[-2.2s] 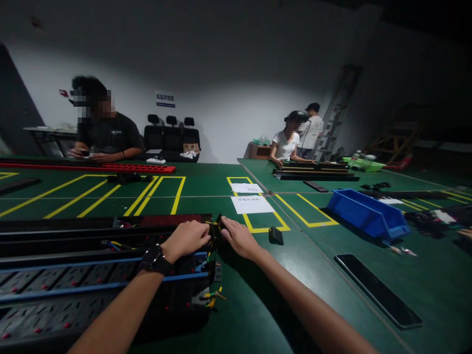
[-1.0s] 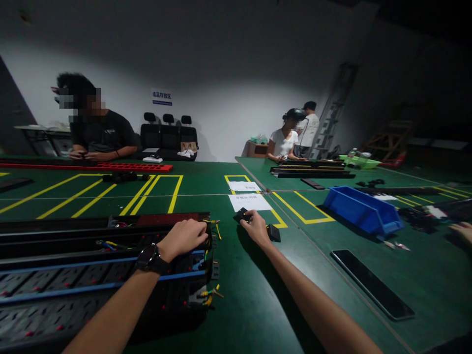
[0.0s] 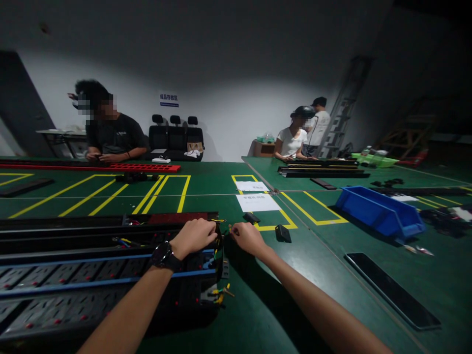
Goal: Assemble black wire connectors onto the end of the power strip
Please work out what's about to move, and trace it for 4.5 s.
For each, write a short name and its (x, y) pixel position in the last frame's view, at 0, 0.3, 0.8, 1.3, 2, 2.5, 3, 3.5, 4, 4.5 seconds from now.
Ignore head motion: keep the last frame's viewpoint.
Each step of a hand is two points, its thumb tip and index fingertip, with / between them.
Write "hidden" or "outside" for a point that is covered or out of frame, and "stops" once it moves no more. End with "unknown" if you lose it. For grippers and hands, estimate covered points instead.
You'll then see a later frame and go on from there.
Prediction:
black connector block: (226, 237) (228, 233) (257, 233) (273, 239) (272, 243) (273, 237) stops
black perforated wire connector: (226, 267) (226, 267) (226, 267) (226, 267) (243, 264) (256, 262) (267, 243) (271, 243) (269, 246) (268, 251)
left hand: (214, 234)/(210, 237) (216, 233)/(215, 235) (219, 233)/(218, 236) (209, 233)/(210, 236) (250, 256)/(250, 248) (241, 259)/(237, 260) (222, 290)/(226, 288) (212, 286)/(219, 285) (212, 287)/(218, 283) (215, 281)/(216, 285)
right hand: (234, 232)/(235, 237) (228, 229)/(229, 229) (263, 231)/(256, 225) (262, 245)/(267, 237) (265, 254)/(270, 239) (250, 269)/(248, 268) (273, 239)/(274, 239) (269, 238)/(266, 229) (235, 261)/(230, 255) (213, 254)/(214, 257)

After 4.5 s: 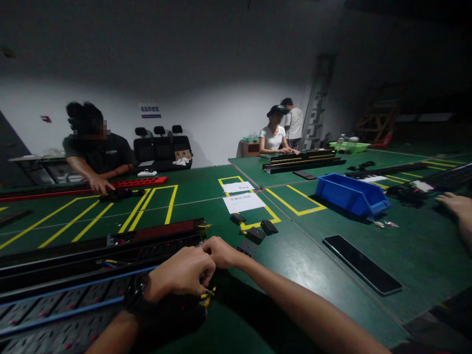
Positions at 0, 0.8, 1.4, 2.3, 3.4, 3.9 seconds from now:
left hand: (200, 287)/(202, 290) (202, 291)/(205, 288) (206, 296)/(207, 292) (212, 237)/(216, 231) (187, 226)/(193, 225) (196, 240)/(204, 240)
right hand: (201, 261)/(202, 264) (233, 263)/(228, 262) (221, 304)/(212, 296) (218, 304)/(229, 304) (237, 234)/(233, 230) (248, 243)/(250, 246)

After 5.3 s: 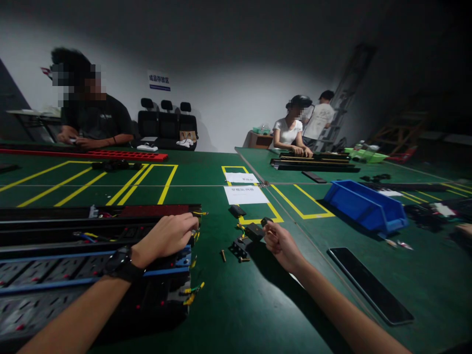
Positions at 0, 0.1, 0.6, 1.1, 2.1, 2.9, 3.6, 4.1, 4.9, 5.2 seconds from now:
black perforated wire connector: (240, 250) (240, 250) (240, 247) (240, 248) (256, 233) stops
left hand: (186, 229)/(193, 233) (186, 229)/(193, 232) (187, 230)/(193, 233) (187, 231)/(194, 233) (188, 232)/(194, 234) (193, 230)/(197, 229) stops
right hand: (267, 220)/(264, 230) (266, 219)/(263, 233) (244, 266)/(235, 261) (245, 263)/(243, 266) (221, 315)/(207, 284) (203, 244)/(199, 238) (207, 246)/(208, 253) (225, 230)/(216, 228) (206, 240)/(204, 237) (205, 242)/(201, 243)

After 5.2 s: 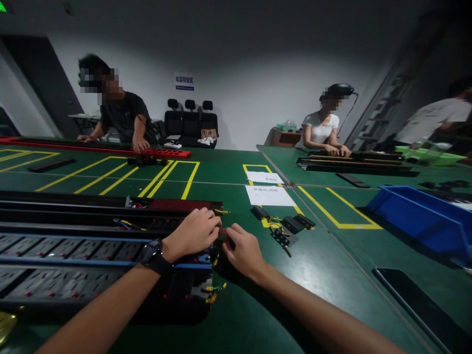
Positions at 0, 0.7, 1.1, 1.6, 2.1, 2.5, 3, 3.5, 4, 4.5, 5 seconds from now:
left hand: (217, 228)/(217, 229) (218, 228)/(219, 228) (218, 227)/(215, 228) (221, 237)/(216, 233) (220, 239)/(213, 235) (218, 242)/(214, 237) (218, 242)/(214, 234) (217, 241)/(214, 233) (216, 241)/(213, 234) stops
right hand: (227, 240)/(222, 240) (228, 239)/(222, 242) (232, 233)/(223, 234) (231, 235)/(221, 231) (231, 238)/(226, 235) (229, 239)/(225, 235) (227, 241)/(223, 236) (228, 241)/(224, 237) (227, 239)/(225, 241) (230, 240)/(224, 238) (226, 243)/(224, 244)

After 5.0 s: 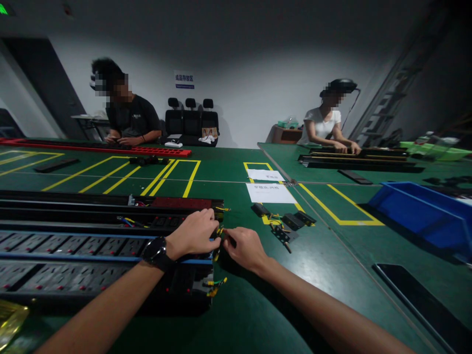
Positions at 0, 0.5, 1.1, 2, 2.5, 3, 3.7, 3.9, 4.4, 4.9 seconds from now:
left hand: (218, 238)/(212, 234) (218, 234)/(212, 231) (217, 233)/(213, 230) (218, 233)/(218, 227) stops
right hand: (227, 239)/(225, 240) (228, 241)/(220, 229) (226, 248)/(215, 230) (228, 240)/(219, 229) (227, 249)/(217, 229) (227, 251)/(217, 227) (226, 249)/(217, 228) (225, 246)/(217, 229) (225, 245)/(216, 229) (226, 240)/(217, 229)

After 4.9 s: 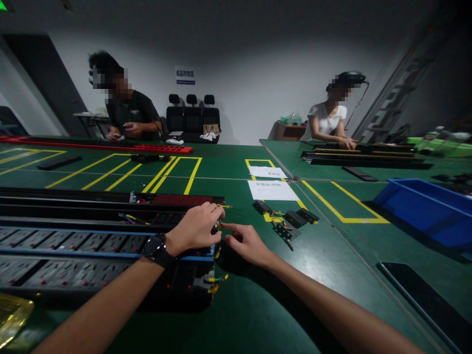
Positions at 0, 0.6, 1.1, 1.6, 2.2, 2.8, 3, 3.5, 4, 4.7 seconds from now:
right hand: (227, 237)/(218, 226) (226, 238)/(218, 225) (225, 241)/(217, 227) (225, 242)/(216, 228) (224, 244)/(215, 228) (225, 241)/(217, 226) (225, 242)/(217, 226) (226, 245)/(217, 225) (225, 241)/(217, 227) (228, 247)/(217, 225)

